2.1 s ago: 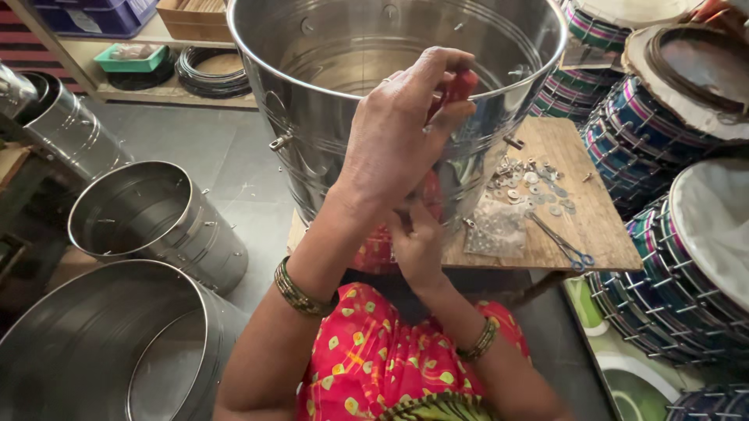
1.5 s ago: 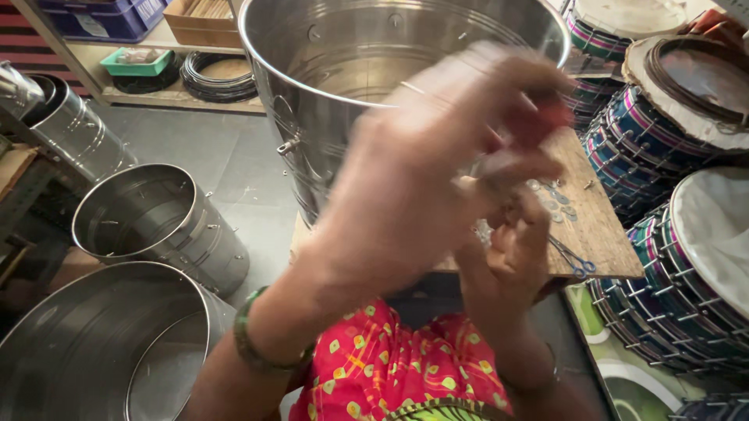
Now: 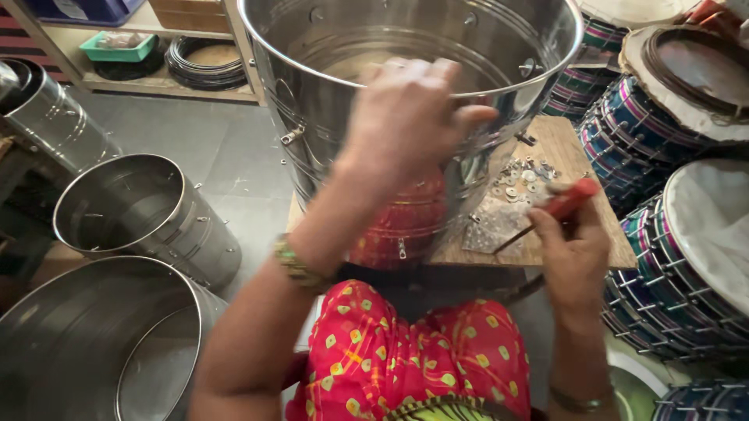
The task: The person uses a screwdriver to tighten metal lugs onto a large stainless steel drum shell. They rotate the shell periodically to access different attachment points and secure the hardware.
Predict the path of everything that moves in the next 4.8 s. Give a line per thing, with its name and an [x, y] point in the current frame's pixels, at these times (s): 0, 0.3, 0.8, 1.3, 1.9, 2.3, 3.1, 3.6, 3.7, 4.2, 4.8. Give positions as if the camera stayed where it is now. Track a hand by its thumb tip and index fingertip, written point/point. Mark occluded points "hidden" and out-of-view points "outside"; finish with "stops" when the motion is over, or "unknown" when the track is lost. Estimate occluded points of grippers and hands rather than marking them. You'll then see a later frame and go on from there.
red-handled screwdriver: [547, 215] [630, 205] [566, 125] [488, 129] [436, 231] [414, 205] [415, 133] [487, 175] [481, 181] [416, 215] [364, 196]
left hand: [488, 116]/[438, 86] [399, 125]/[342, 84] [423, 127]/[363, 94] [422, 126]/[364, 92] [420, 249]/[417, 232] [374, 227]/[374, 214] [384, 179]/[360, 135] [392, 221]/[384, 204] [401, 228]/[389, 206] [408, 247]/[405, 231] [361, 205]/[345, 175]
right hand: [533, 212]/[549, 189] [628, 207]/[708, 173] [574, 141]/[647, 92] [489, 122]/[538, 72] [441, 239]/[441, 236] [408, 227]/[410, 225] [419, 139]/[421, 97] [533, 158]/[573, 145] [532, 172]/[564, 163] [417, 240]/[413, 245] [382, 202]/[367, 178]

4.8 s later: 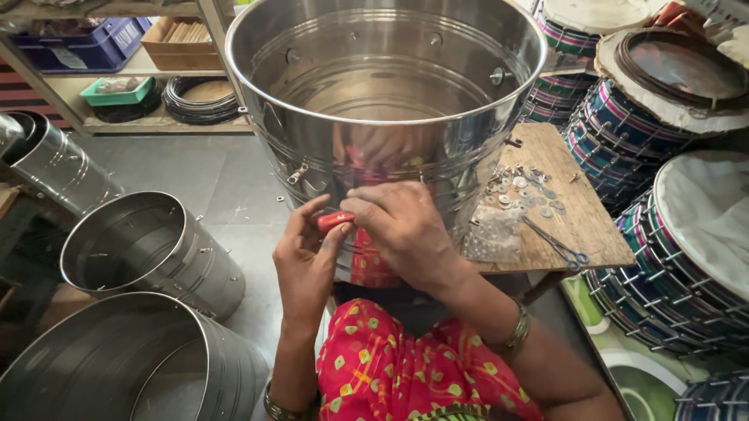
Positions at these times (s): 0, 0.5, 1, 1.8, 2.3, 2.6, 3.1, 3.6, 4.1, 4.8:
red-handled screwdriver: [346, 218] [349, 189] [372, 154] [440, 155] [446, 153] [451, 145] [451, 150] [465, 162] [462, 194] [424, 214]
left hand: [345, 226]/[328, 199] [338, 198]/[312, 157] [336, 199]/[317, 163] [417, 234]/[414, 214] [397, 205]/[393, 194] [421, 42]/[412, 33] [445, 155]/[441, 166] [429, 165]/[424, 169] [431, 163]/[419, 168] [442, 151]/[421, 154]
right hand: [363, 222]/[346, 201] [351, 210]/[316, 184] [365, 178]/[342, 142] [435, 151]/[469, 94] [444, 163]/[446, 124] [454, 164]/[449, 125] [456, 161]/[453, 124] [492, 152]/[485, 130] [484, 197]/[491, 177] [416, 246]/[426, 232]

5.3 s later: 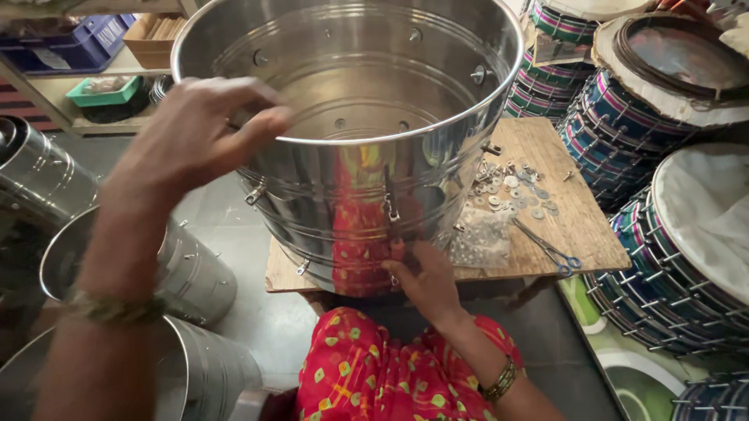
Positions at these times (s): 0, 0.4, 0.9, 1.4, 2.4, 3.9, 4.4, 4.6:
large stainless steel drum shell: [351, 138] [347, 137] [326, 132] [329, 137] [334, 139] stops
red-handled screwdriver: [394, 230] [397, 229] [454, 197] [454, 189] [499, 133] [466, 183] [496, 121] [497, 122]
left hand: [288, 122]/[273, 110] [274, 182]/[222, 126] [401, 175]/[336, 146] [409, 171]/[351, 142] [411, 175]/[356, 150] [406, 174]/[352, 141] [413, 174]/[355, 148] [413, 175]/[354, 148]
right hand: [385, 264]/[402, 256] [389, 258]/[403, 244] [423, 238]/[453, 214] [412, 225]/[437, 194] [530, 73]/[523, 74] [431, 195]/[462, 162] [525, 21]/[522, 26] [528, 19]/[526, 30]

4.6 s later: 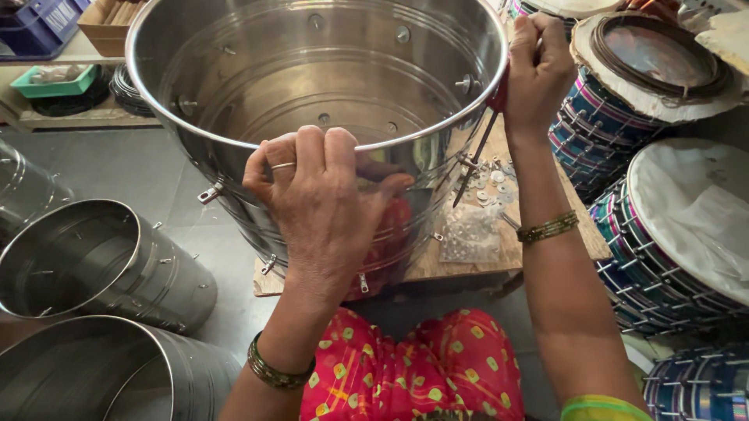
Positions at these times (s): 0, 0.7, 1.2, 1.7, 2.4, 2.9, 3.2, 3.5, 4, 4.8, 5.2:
large stainless steel drum shell: [324, 143] [319, 148] [323, 146] [320, 152] [326, 154] [323, 151] [310, 151] [308, 152] [316, 156] [324, 161] [324, 161]
red-handled screwdriver: [490, 125] [482, 156] [464, 192] [447, 219] [486, 210] [636, 202] [582, 153] [540, 149] [498, 131] [441, 217] [398, 263]
left hand: [411, 183]/[350, 156] [410, 185]/[349, 157] [411, 182]/[348, 154] [395, 186]/[345, 154] [362, 184]/[290, 151] [382, 180]/[318, 156] [380, 177]/[315, 155] [379, 179]/[316, 157] [380, 182]/[314, 157] [370, 213]/[325, 178] [377, 312]/[372, 287]
right hand: [524, 21]/[522, 32] [510, 120]/[492, 126] [454, 222]/[455, 209] [430, 254]/[431, 251] [515, 253]/[521, 235] [744, 206]/outside [677, 127]/[726, 79] [610, 106]/[648, 58] [534, 76]/[538, 54] [464, 237]/[448, 238] [388, 292]/[379, 288]

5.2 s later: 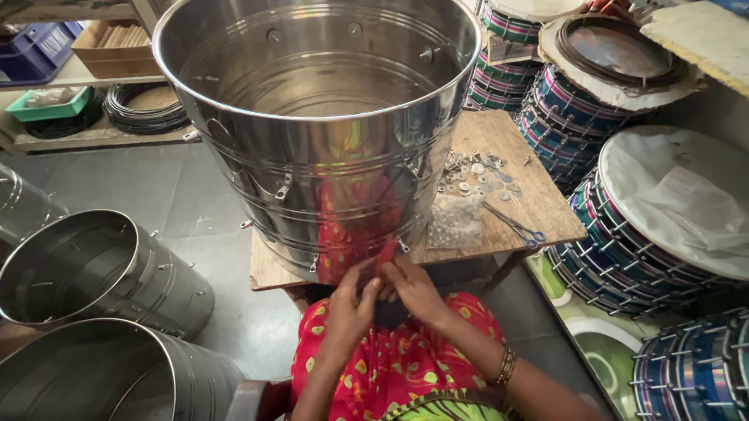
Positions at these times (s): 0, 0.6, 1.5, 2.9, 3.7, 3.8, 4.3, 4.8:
large stainless steel drum shell: [322, 126] [322, 126] [322, 126] [322, 126] [318, 130] [317, 130] [319, 132] [306, 131]
red-handled screwdriver: [393, 239] [346, 235] [463, 164] [326, 199] [471, 121] [474, 128] [441, 201] [427, 207]
left hand: [376, 281]/[371, 260] [301, 254]/[292, 244] [388, 280]/[383, 266] [284, 212]/[279, 189] [249, 171]/[210, 97] [241, 169]/[203, 94] [245, 173]/[197, 112] [277, 181]/[215, 128]
right hand: [386, 266]/[378, 265] [320, 260]/[295, 236] [508, 142]/[507, 144] [303, 209]/[277, 183] [506, 69]/[508, 54] [507, 92]/[509, 78] [448, 212]/[449, 207] [421, 234]/[406, 243]

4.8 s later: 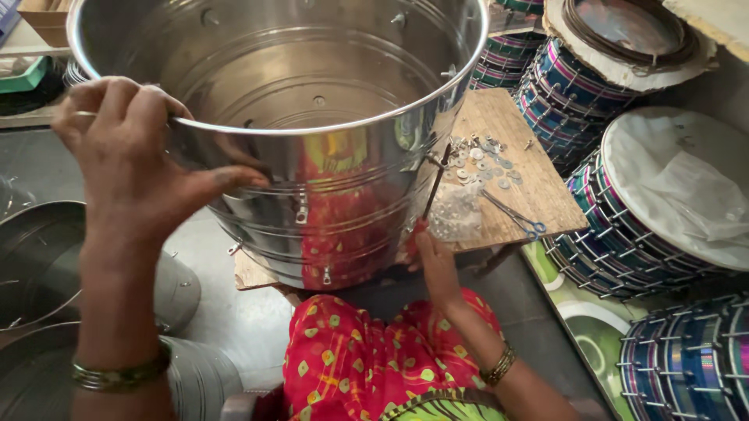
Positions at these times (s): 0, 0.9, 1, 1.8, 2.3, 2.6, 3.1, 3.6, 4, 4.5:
large stainless steel drum shell: [293, 129] [299, 125] [297, 125] [293, 136] [288, 135] [287, 133] [312, 134] stops
red-handled screwdriver: [429, 203] [487, 200] [504, 189] [609, 158] [499, 120] [468, 116] [424, 204] [373, 230] [311, 231] [467, 119]
left hand: [259, 188]/[178, 124] [378, 158]/[290, 124] [389, 153]/[312, 125] [303, 153]/[236, 125] [307, 155]/[240, 128] [306, 150]/[239, 122] [360, 267]/[352, 252] [334, 269]/[327, 243] [303, 239]/[232, 183] [342, 269]/[319, 228]
right hand: [423, 234]/[405, 242] [466, 240]/[461, 231] [491, 235]/[488, 223] [721, 149]/[704, 161] [561, 88]/[592, 29] [504, 61]/[522, 19] [449, 213]/[429, 220] [358, 269]/[365, 257] [313, 256]/[276, 230] [482, 68]/[505, 30]

